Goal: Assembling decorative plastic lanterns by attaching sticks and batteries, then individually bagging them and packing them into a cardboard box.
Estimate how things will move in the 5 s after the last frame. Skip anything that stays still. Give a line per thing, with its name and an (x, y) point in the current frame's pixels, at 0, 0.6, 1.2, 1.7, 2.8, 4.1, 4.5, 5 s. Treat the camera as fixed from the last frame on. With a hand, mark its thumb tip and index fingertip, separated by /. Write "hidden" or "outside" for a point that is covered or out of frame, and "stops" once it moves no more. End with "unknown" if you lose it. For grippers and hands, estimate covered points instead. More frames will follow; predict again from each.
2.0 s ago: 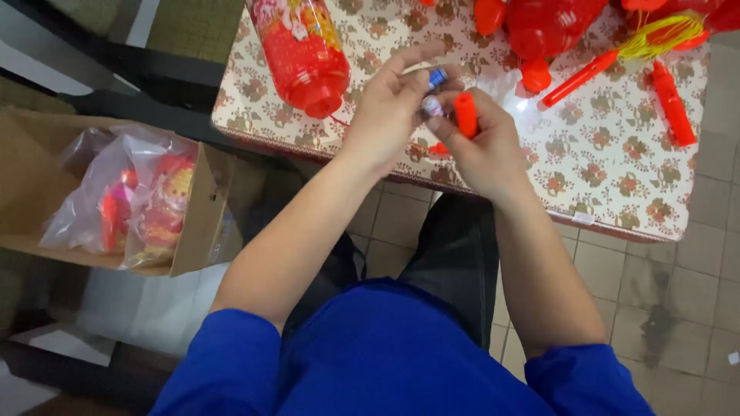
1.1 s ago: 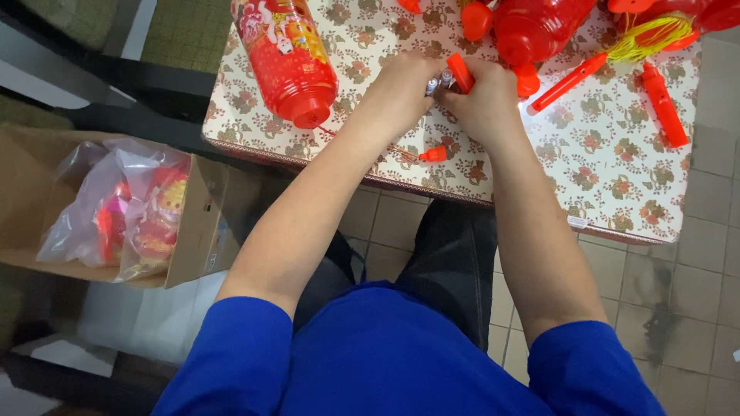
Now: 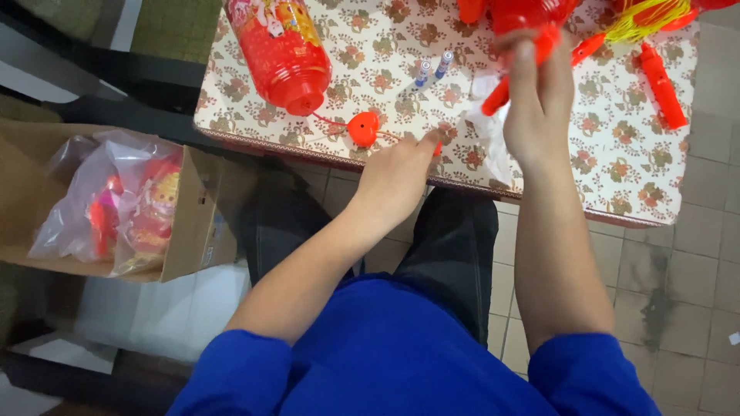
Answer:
orange lantern handle stick: (520, 72) (413, 221) (400, 220) (397, 220) (388, 219) (388, 223) (389, 224) (385, 229)
left hand: (415, 161)/(439, 131) (370, 178)/(367, 170) (381, 181)/(368, 170) (376, 181)/(377, 172) (370, 191)/(381, 177) (376, 196)/(381, 183) (379, 198)/(382, 186) (369, 196)/(384, 191)
right hand: (526, 49)/(498, 47) (412, 232)/(424, 223) (397, 235)/(412, 226) (394, 238)/(407, 221) (386, 240)/(394, 228) (385, 239)/(393, 226) (385, 237)/(392, 219) (396, 227)/(378, 245)

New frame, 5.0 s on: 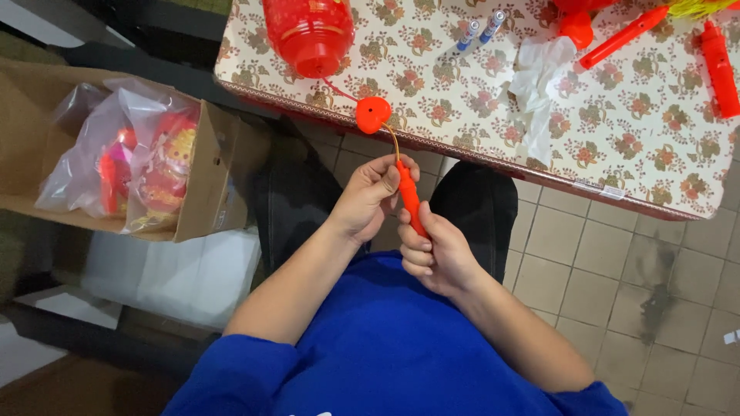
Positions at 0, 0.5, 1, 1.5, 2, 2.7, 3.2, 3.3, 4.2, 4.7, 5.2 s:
red cylindrical lantern: (309, 28) (309, 28) (288, 58) (259, 244) (211, 299) (224, 283) (261, 264) (269, 256) (393, 241) (372, 244) (382, 248)
orange lantern handle stick: (412, 202) (412, 196) (416, 258) (327, 239) (259, 224) (270, 216) (301, 195) (307, 183) (434, 171) (409, 175) (423, 183)
clear plastic bag: hidden hidden hidden hidden hidden hidden (181, 274) (139, 335) (199, 227) (230, 236) (242, 215)
left hand: (399, 166)/(414, 162) (399, 180)/(401, 169) (350, 143)/(350, 125) (294, 220)/(307, 193) (205, 256)/(212, 230) (243, 280)/(245, 275) (169, 297)/(180, 294) (134, 318)/(148, 311) (92, 223)/(103, 189) (152, 253)/(122, 249) (319, 204)/(284, 194)
right hand: (423, 201)/(403, 219) (413, 199)/(396, 193) (416, 274)/(398, 252) (386, 206)/(383, 177) (269, 294)/(242, 192) (281, 280)/(256, 191) (311, 261)/(290, 162) (319, 258)/(300, 150) (438, 251)/(426, 146) (413, 264)/(402, 152) (420, 273)/(420, 160)

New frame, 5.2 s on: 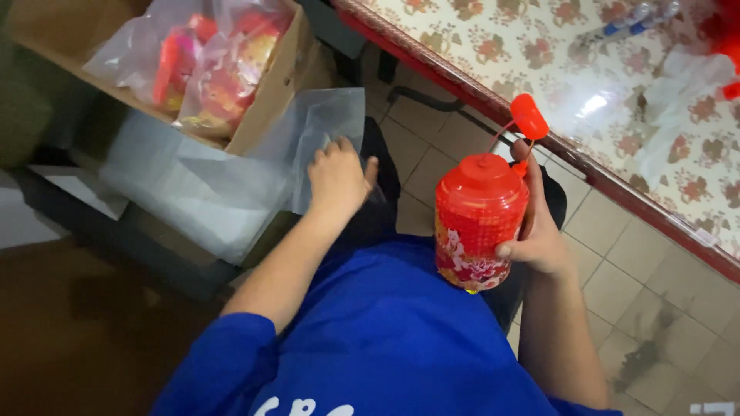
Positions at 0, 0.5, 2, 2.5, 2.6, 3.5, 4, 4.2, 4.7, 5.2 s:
red cylindrical lantern: (479, 224) (507, 228) (526, 184) (483, 154) (470, 154) (437, 163) (428, 160) (430, 159) (424, 168) (421, 174)
orange lantern handle stick: (519, 170) hidden hidden (564, 151) (543, 154) (509, 177) (486, 186) (483, 202) (480, 200) (480, 192)
clear plastic bag: (295, 150) (322, 126) (446, 172) (439, 195) (425, 182) (406, 133) (387, 147) (384, 145) (384, 159) (385, 151)
left hand: (376, 163)/(341, 142) (371, 149)/(366, 158) (455, 144)/(451, 148) (429, 134)/(435, 146) (419, 122)/(425, 136) (381, 117)/(389, 129) (351, 147)/(359, 150) (366, 159)/(354, 130) (366, 165)/(369, 157) (357, 161)/(355, 162)
right hand: (487, 263)/(518, 145) (533, 267)/(556, 143) (481, 215)/(615, 96) (464, 206)/(600, 108) (451, 206)/(574, 105) (470, 180)/(477, 165) (452, 197)/(442, 187) (446, 194)/(450, 177) (440, 193)/(437, 187) (443, 212)/(446, 190)

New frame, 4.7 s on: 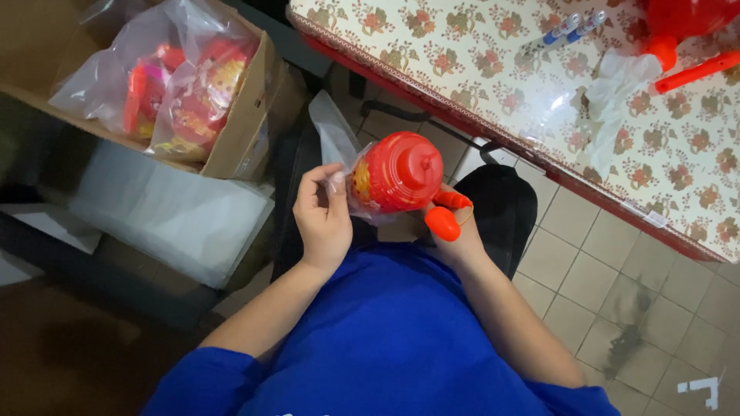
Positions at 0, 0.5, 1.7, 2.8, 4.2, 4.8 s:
red cylindrical lantern: (395, 173) (394, 179) (404, 161) (339, 142) (408, 119) (315, 200)
orange lantern handle stick: (451, 200) (451, 192) (432, 188) (403, 165) (476, 129) (365, 185)
clear plastic bag: (356, 168) (356, 160) (421, 169) (365, 95) (458, 58) (321, 140)
left hand: (338, 174)/(340, 167) (329, 171)/(327, 173) (345, 122)/(333, 139) (126, 58)/outside (356, 66)/(358, 78) (246, 151)/(240, 184)
right hand: (413, 196)/(410, 190) (418, 214)/(419, 193) (483, 210)/(484, 203) (441, 125)/(423, 126) (526, 104)/(501, 121) (398, 138)/(391, 160)

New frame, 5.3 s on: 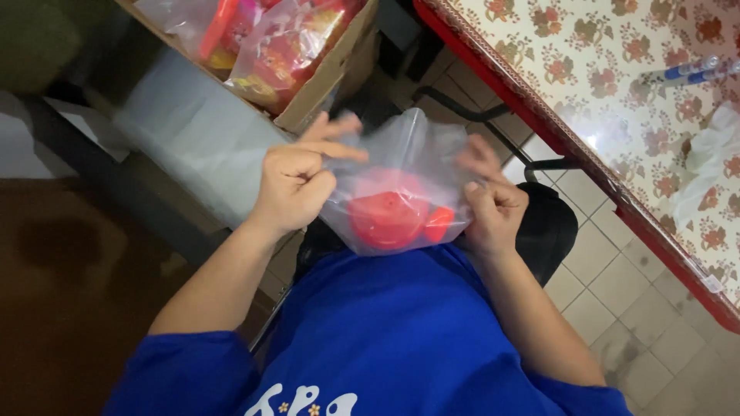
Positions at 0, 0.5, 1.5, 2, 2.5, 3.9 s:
red cylindrical lantern: (387, 210) (380, 208) (275, 31) outside outside outside
orange lantern handle stick: (438, 223) (428, 211) hidden hidden hidden hidden
clear plastic bag: (399, 185) (383, 199) (265, 28) outside outside outside
left hand: (332, 169)/(308, 194) (357, 243)/(339, 175) unknown
right hand: (465, 179)/(463, 209) (429, 237)/(425, 168) (322, 49)/(324, 14) (302, 51)/(325, 4) (307, 57)/(328, 6) outside

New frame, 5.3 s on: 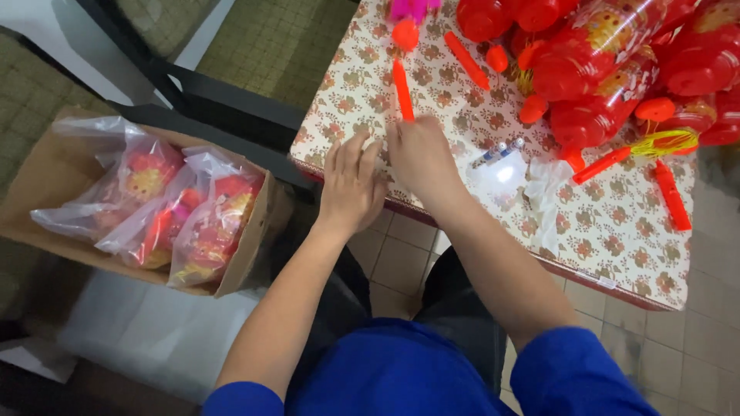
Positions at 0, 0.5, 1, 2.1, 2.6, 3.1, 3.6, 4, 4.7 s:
pink-topped red figure lantern: (413, 8) (394, 89) (411, 93) (419, 116) (417, 120) (417, 117) (416, 118) (422, 116) (428, 104)
orange lantern handle stick: (404, 92) (375, 171) (424, 203) (434, 234) (443, 237) (437, 245) (442, 240) (453, 229) (469, 232)
left hand: (382, 172)/(380, 145) (396, 174)/(402, 155) (412, 196)/(426, 178) (420, 200)/(423, 198) (428, 198)/(427, 196) (433, 197)/(430, 199) (439, 197)/(433, 201) (465, 193)/(450, 197) (480, 176)/(445, 183)
right hand: (391, 132)/(399, 143) (434, 236)/(439, 212) (438, 222)/(424, 242) (447, 237)/(432, 258) (448, 240)/(438, 247) (446, 238)/(425, 246) (434, 245)/(433, 249) (454, 235)/(451, 233) (473, 243)/(467, 241)

